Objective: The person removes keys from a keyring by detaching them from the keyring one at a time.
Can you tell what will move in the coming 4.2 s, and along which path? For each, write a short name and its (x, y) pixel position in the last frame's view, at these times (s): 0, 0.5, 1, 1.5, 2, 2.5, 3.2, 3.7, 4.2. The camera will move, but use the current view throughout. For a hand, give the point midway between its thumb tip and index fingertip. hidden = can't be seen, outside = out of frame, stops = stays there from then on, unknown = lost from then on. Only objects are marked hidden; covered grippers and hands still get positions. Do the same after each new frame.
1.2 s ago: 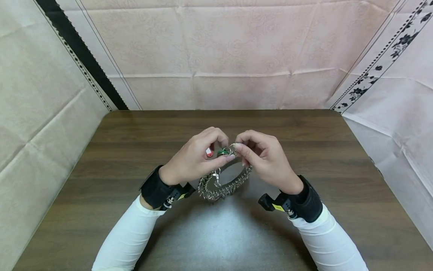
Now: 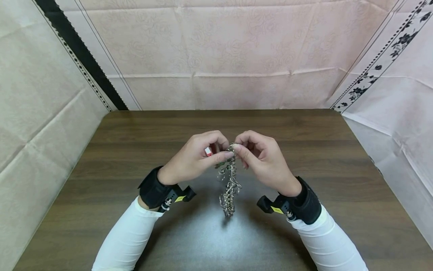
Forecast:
key with green tag: (221, 164) (216, 164) (213, 163) (213, 159) (213, 155) (213, 151) (209, 148) (212, 146) (214, 150)

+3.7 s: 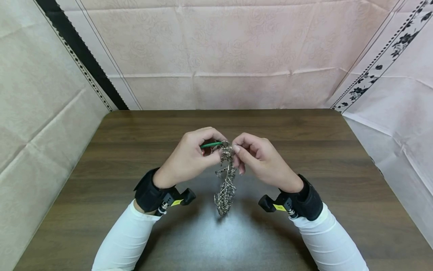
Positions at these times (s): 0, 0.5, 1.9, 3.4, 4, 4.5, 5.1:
large metal keyring disc with many clips: (226, 181) (226, 181) (226, 181) (225, 181) (224, 177) (225, 176) (225, 172)
key with green tag: (212, 145) (214, 150) (221, 158) (226, 159) (234, 162) (239, 160) (238, 159)
left hand: (222, 150) (226, 150) (230, 158) (225, 148) (224, 146) (225, 145) (225, 141)
right hand: (232, 153) (233, 150) (233, 150) (233, 148) (233, 147) (238, 144) (237, 145)

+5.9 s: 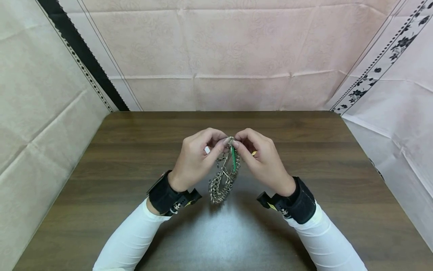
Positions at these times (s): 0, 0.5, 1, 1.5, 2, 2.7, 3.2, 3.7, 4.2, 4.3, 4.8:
left hand: (226, 142) (227, 142) (221, 146) (218, 147) (216, 143) (221, 143) (221, 142) (219, 145) stops

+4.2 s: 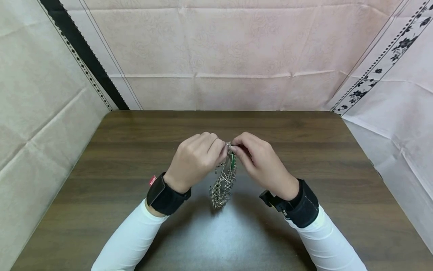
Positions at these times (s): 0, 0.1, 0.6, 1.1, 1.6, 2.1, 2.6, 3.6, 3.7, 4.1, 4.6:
large metal keyring disc with many clips: (223, 177) (224, 176) (224, 175) (224, 173) (222, 173) (220, 170) (221, 165) (217, 162) stops
key with green tag: (233, 160) (233, 159) (233, 157) (232, 159) (231, 163) (229, 161) (238, 155) (253, 157) (252, 158) (249, 161) (251, 162)
left hand: (217, 145) (217, 144) (219, 143) (220, 143) (222, 143) (220, 142) (218, 140) (211, 135) stops
right hand: (231, 149) (232, 149) (231, 148) (230, 150) (229, 153) (230, 152) (239, 146) (252, 145) (252, 148) (253, 153) (256, 154)

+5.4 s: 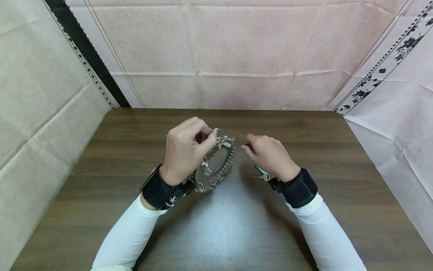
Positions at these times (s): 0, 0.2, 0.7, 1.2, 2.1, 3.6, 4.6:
large metal keyring disc with many clips: (214, 163) (215, 162) (213, 164) (213, 164) (217, 163) (223, 158) (229, 156)
left hand: (207, 135) (207, 134) (206, 137) (207, 138) (203, 133) (206, 133) (219, 142)
right hand: (245, 149) (238, 150) (208, 173) (222, 166) (231, 153) (234, 146) (238, 142)

